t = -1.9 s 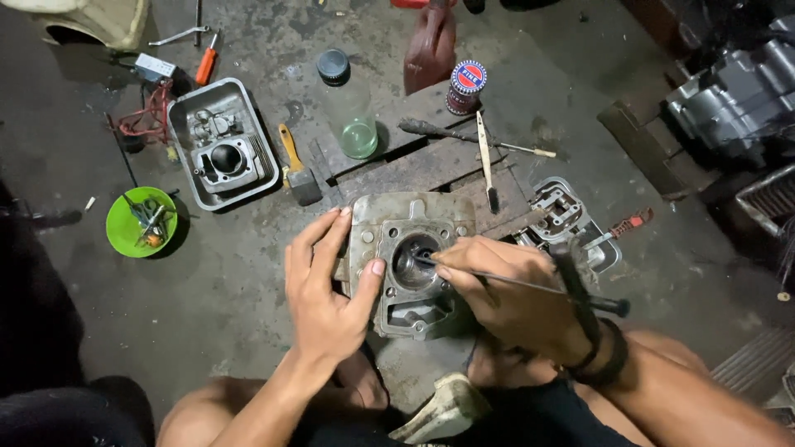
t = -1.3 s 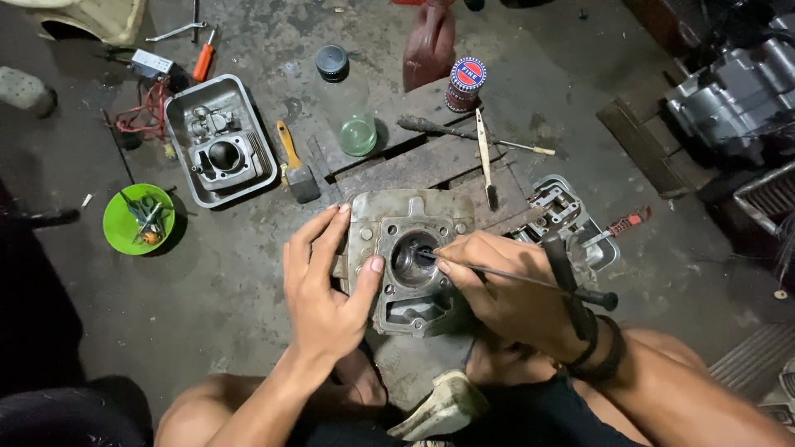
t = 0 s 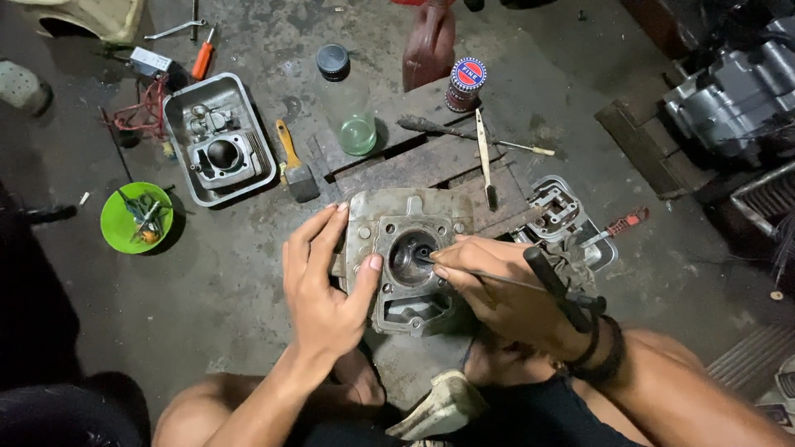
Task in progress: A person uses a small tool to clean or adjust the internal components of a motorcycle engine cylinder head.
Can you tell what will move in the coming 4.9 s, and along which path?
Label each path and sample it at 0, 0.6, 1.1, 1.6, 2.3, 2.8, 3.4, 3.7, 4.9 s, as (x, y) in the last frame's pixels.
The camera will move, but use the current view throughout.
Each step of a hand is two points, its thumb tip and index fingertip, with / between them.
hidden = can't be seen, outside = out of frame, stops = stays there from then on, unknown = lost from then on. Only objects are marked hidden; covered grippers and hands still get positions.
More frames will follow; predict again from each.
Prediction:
T-handle metal scraper tool: (518, 283) (503, 296) (506, 287) (487, 284) (475, 275) (491, 270) (491, 270) (507, 254) (515, 262)
right hand: (434, 265)/(430, 273) (434, 269)/(429, 276) (433, 268)/(431, 270) (430, 263)/(434, 270) (423, 255)/(441, 269) (429, 255)/(432, 260) (424, 264)/(433, 267) (432, 254)/(436, 267) (441, 255)/(449, 270)

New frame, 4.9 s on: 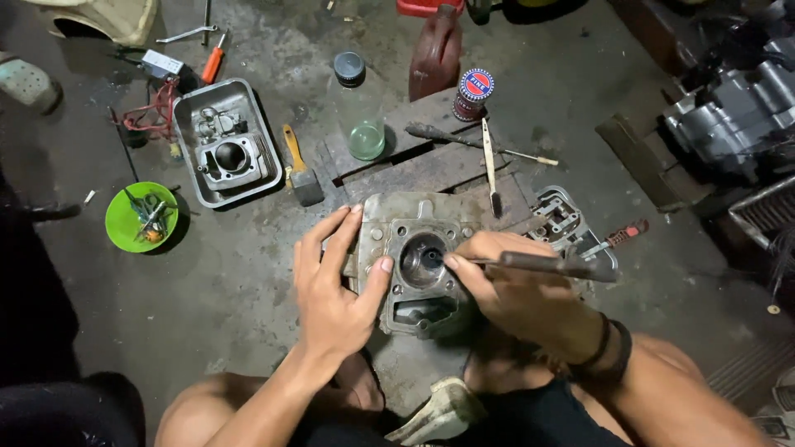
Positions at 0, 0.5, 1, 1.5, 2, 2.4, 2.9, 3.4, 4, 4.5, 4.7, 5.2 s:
T-handle metal scraper tool: (522, 264) (495, 293) (493, 295) (506, 273) (496, 264) (500, 281) (504, 264) (507, 271) (503, 253) (508, 264) (502, 251) (504, 261)
left hand: (388, 258)/(362, 209) (389, 260)/(362, 210) (389, 262)/(366, 212) (390, 261)/(364, 212) (391, 263)/(365, 212) (391, 262)/(365, 212) (391, 264)/(365, 215) (392, 267)/(368, 215) (401, 279)/(375, 223) (400, 278)/(374, 220) (398, 281)/(372, 223) (394, 280)/(368, 222)
right hand: (449, 256)/(456, 271) (436, 262)/(444, 276) (433, 266)/(449, 282) (445, 254)/(451, 271) (436, 262)/(448, 278) (435, 264)/(449, 278) (433, 260)/(445, 273) (442, 261)/(456, 279) (457, 261)/(461, 255) (454, 265)/(467, 270) (456, 273)/(451, 265) (455, 281)/(440, 270)

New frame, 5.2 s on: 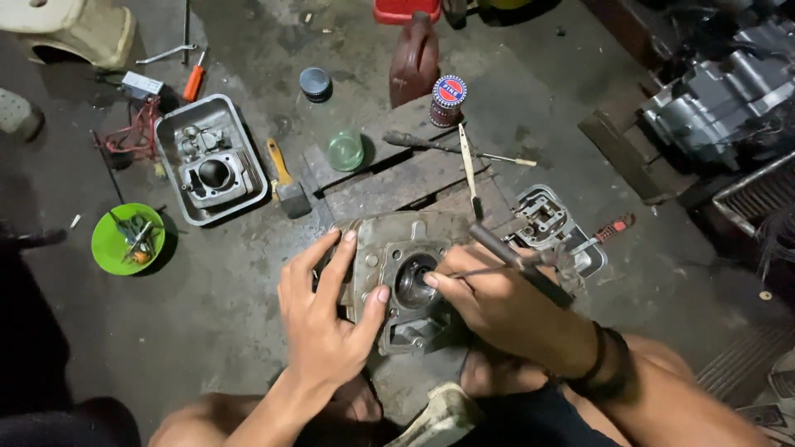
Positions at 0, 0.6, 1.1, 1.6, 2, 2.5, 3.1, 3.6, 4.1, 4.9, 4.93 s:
T-handle metal scraper tool: (489, 269) (487, 289) (472, 301) (476, 266) (481, 282) (486, 259) (481, 296) (489, 281) (494, 269) (483, 282) (482, 281)
right hand: (442, 292)/(426, 281) (436, 274)/(430, 272) (424, 274)/(436, 280) (446, 260)/(432, 254) (427, 268)/(432, 268) (430, 267)/(438, 267) (424, 275)/(435, 281) (432, 276)/(435, 275) (433, 272)/(432, 272) (432, 284)/(427, 278) (434, 283)/(428, 276)

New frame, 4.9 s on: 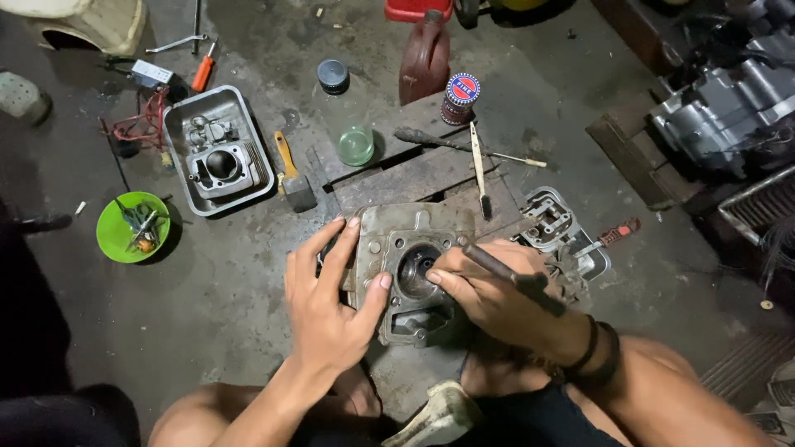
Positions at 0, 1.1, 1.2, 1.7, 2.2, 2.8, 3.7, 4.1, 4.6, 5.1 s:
T-handle metal scraper tool: (489, 278) (500, 261) (500, 250) (498, 251) (502, 256) (499, 261) (498, 248) (493, 255) (491, 254) (479, 258)
right hand: (441, 279)/(435, 272) (455, 264)/(442, 245) (446, 263)/(445, 267) (447, 267)/(446, 267) (445, 270)/(445, 272) (441, 275)/(443, 275) (450, 266)/(450, 275) (447, 268)/(446, 274) (445, 270)/(450, 280) (440, 276)/(440, 278)

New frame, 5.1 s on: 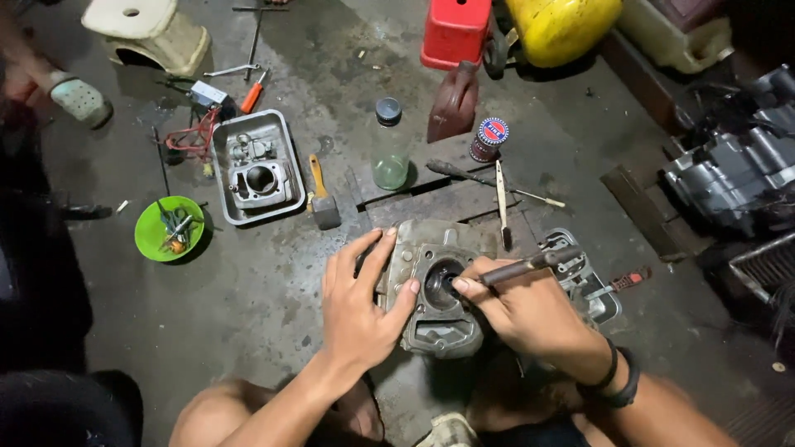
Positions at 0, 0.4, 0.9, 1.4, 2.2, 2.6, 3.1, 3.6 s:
grey metal cylinder head: (440, 288) (439, 287) (425, 278) (408, 267) (402, 263) (404, 265) (406, 270) (404, 276)
T-handle metal scraper tool: (503, 274) (552, 287) (610, 316) (604, 320) (589, 325) (583, 320) (590, 296) (526, 274)
left hand: (412, 285)/(393, 231) (411, 285)/(390, 232) (390, 275)/(367, 228) (370, 260)/(350, 220) (362, 259)/(341, 223) (365, 275)/(333, 242) (378, 299)/(323, 245) (385, 272)/(373, 267)
right hand: (466, 287)/(464, 290) (502, 282)/(494, 280) (554, 285)/(552, 268) (554, 292)/(548, 277) (542, 295)/(544, 278) (534, 290)/(535, 271) (542, 266)/(535, 246) (505, 245)/(505, 227)

